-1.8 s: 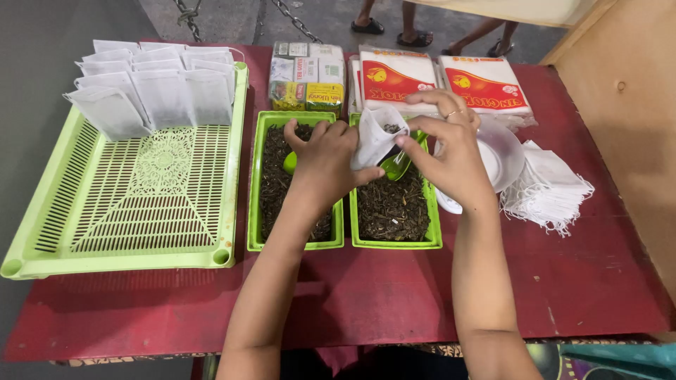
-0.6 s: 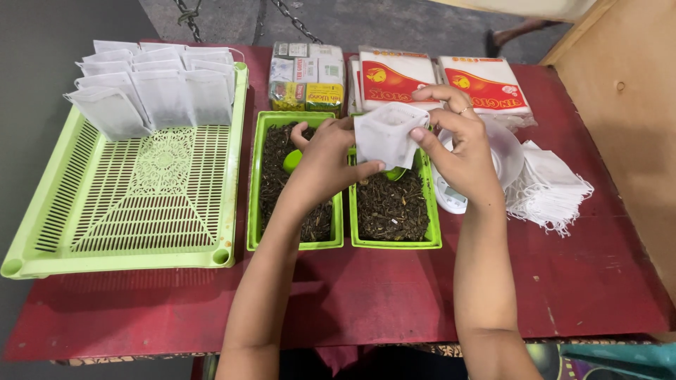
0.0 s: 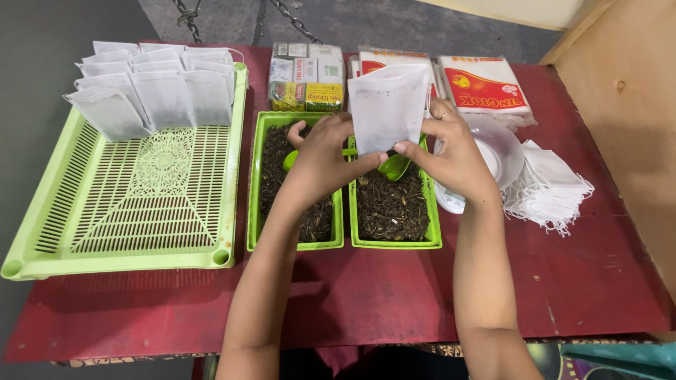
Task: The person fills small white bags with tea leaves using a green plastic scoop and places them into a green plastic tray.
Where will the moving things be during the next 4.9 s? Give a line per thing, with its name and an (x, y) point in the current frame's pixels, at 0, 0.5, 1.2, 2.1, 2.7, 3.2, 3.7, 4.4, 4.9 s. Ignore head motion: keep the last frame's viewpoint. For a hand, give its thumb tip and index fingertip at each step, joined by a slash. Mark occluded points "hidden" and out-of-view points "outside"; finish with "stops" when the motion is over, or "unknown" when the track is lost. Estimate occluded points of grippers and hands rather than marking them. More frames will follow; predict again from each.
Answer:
white drawstring tea bag: (388, 109) (391, 112) (401, 112) (386, 147) (384, 153) (389, 149) (372, 151) (378, 154) (377, 160)
left hand: (384, 154)/(371, 137) (374, 152)/(369, 143) (374, 148)/(368, 140) (375, 143)/(372, 133) (370, 145)/(373, 136) (376, 148)/(365, 131) (358, 139)/(361, 130) (376, 155)/(371, 131) (367, 148)/(365, 141)
right hand: (394, 148)/(399, 138) (391, 154)/(394, 149) (398, 139)/(394, 131) (393, 145)/(398, 140) (386, 151)/(388, 135) (388, 143)/(399, 135) (402, 138)/(384, 129) (389, 145)/(393, 140) (395, 150)/(397, 141)

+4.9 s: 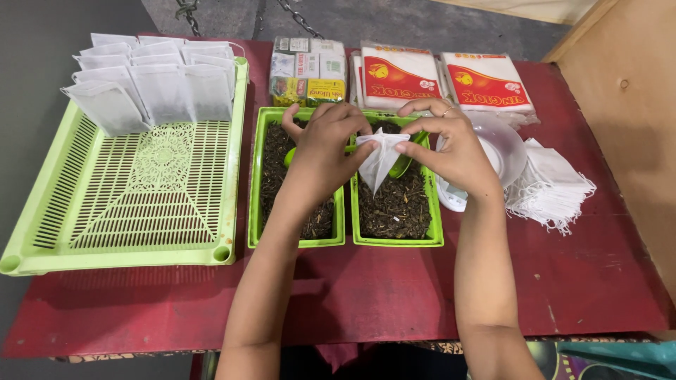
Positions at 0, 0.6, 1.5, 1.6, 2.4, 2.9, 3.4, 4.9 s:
white drawstring tea bag: (379, 157) (385, 157) (381, 141) (375, 136) (366, 133) (367, 134) (368, 138) (367, 142)
green plastic scoop: (404, 160) (404, 160) (404, 160) (404, 160) (406, 141) (402, 131) (412, 143) (414, 140)
left hand: (369, 146)/(367, 138) (375, 154)/(375, 141) (373, 163)/(371, 144) (364, 158)/(362, 142) (353, 153)/(355, 135) (355, 154)/(359, 135) (354, 160)/(356, 139) (353, 166)/(352, 146)
right hand: (398, 148)/(400, 138) (397, 150)/(397, 137) (404, 140)/(402, 123) (418, 127)/(412, 105) (425, 125)/(425, 125) (404, 139)/(407, 134) (432, 124)/(436, 123) (431, 123)/(433, 123)

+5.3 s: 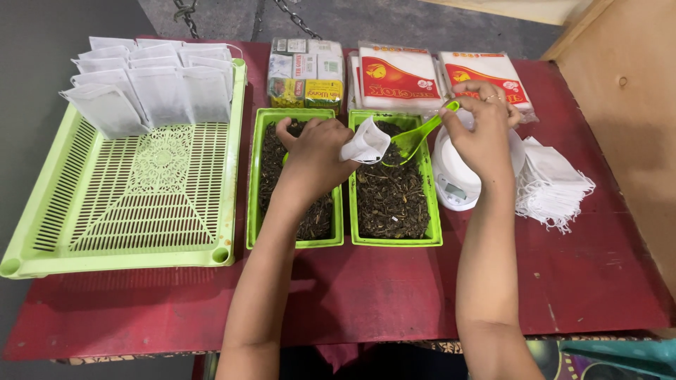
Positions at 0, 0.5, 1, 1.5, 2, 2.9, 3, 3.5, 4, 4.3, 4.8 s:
white drawstring tea bag: (365, 142) (365, 150) (370, 150) (366, 134) (365, 133) (381, 136) (383, 136) (383, 125) (397, 110) stops
green plastic scoop: (414, 136) (425, 123) (403, 122) (431, 91) (401, 150) (391, 160) stops
left hand: (351, 166)/(349, 146) (354, 166)/(345, 167) (375, 167)/(351, 169) (373, 157)/(352, 149) (366, 156)/(353, 139) (381, 178)/(365, 136) (381, 182)/(365, 137) (381, 165)/(376, 140) (379, 152)/(373, 141) (383, 151)/(378, 136) (380, 145)/(374, 134)
right hand: (443, 113)/(444, 114) (477, 94)/(477, 104) (446, 122)/(441, 113) (495, 104)/(489, 93) (419, 133)/(425, 131) (406, 128)/(411, 126) (408, 129)/(412, 126) (401, 136)/(412, 116) (396, 146)/(397, 126) (393, 149)/(398, 133) (397, 149)/(402, 139)

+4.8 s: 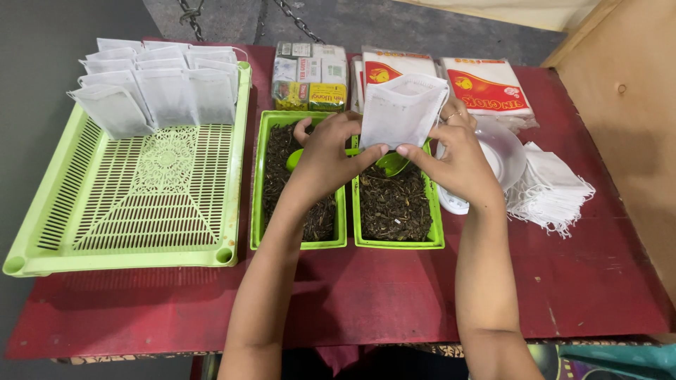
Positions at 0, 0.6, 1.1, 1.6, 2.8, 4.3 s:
white drawstring tea bag: (400, 112) (410, 131) (400, 131) (398, 122) (398, 124) (386, 151)
left hand: (385, 148)/(378, 137) (380, 163)/(380, 148) (383, 146)/(379, 142) (387, 158)/(374, 142) (380, 163)/(373, 146) (382, 146)/(376, 116)
right hand: (401, 152)/(406, 142) (391, 155)/(394, 122) (397, 138)/(390, 125) (390, 154)/(388, 140) (400, 149)/(395, 140) (397, 141)/(397, 133)

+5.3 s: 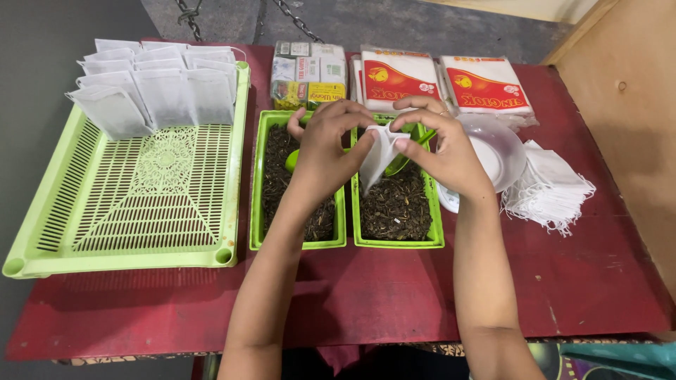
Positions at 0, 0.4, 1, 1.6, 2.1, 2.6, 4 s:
white drawstring tea bag: (379, 154) (377, 162) (379, 154) (387, 148) (376, 138) (376, 139) (371, 140)
left hand: (373, 134)/(376, 130) (387, 153)/(385, 137) (367, 137)/(369, 134) (380, 177)/(374, 153) (356, 166)/(345, 150) (354, 166)/(344, 151) (348, 165)/(338, 153)
right hand: (393, 144)/(392, 129) (388, 150)/(387, 142) (395, 140)/(394, 132) (414, 134)/(414, 127) (430, 129)/(435, 128) (419, 135)/(428, 143) (423, 131)/(429, 136)

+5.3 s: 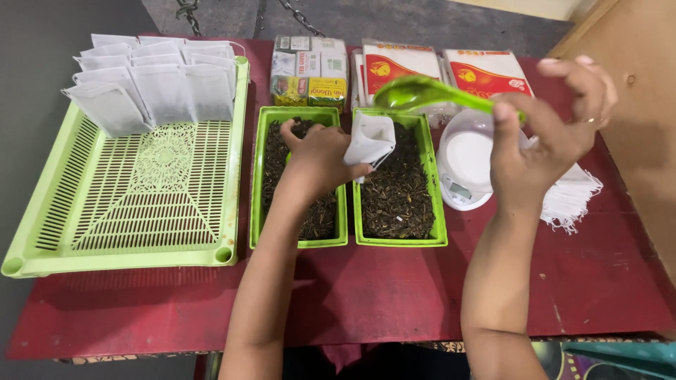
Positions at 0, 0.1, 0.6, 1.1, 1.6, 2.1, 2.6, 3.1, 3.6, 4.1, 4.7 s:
white drawstring tea bag: (371, 140) (366, 135) (366, 123) (384, 128) (388, 128) (395, 123) (392, 130) (391, 132) (388, 124) (385, 116) (456, 101)
green plastic scoop: (433, 94) (439, 92) (404, 153) stops
left hand: (370, 171)/(349, 163) (367, 164)/(345, 158) (368, 151)/(341, 143) (378, 166)/(359, 115) (388, 162)/(375, 146) (384, 166)/(376, 149) (393, 164)/(379, 151) (380, 141)/(375, 133) (362, 123)/(361, 126) (357, 120)/(355, 125) (433, 102)/(428, 101)
right hand: (502, 101)/(494, 99) (494, 87)/(491, 100) (427, 130)/(433, 115) (397, 134)/(399, 131) (417, 129)/(412, 125) (393, 136)/(394, 136) (387, 148)/(389, 136) (391, 146)/(395, 138) (410, 131)/(428, 149) (407, 124)/(415, 124) (477, 110)/(484, 108)

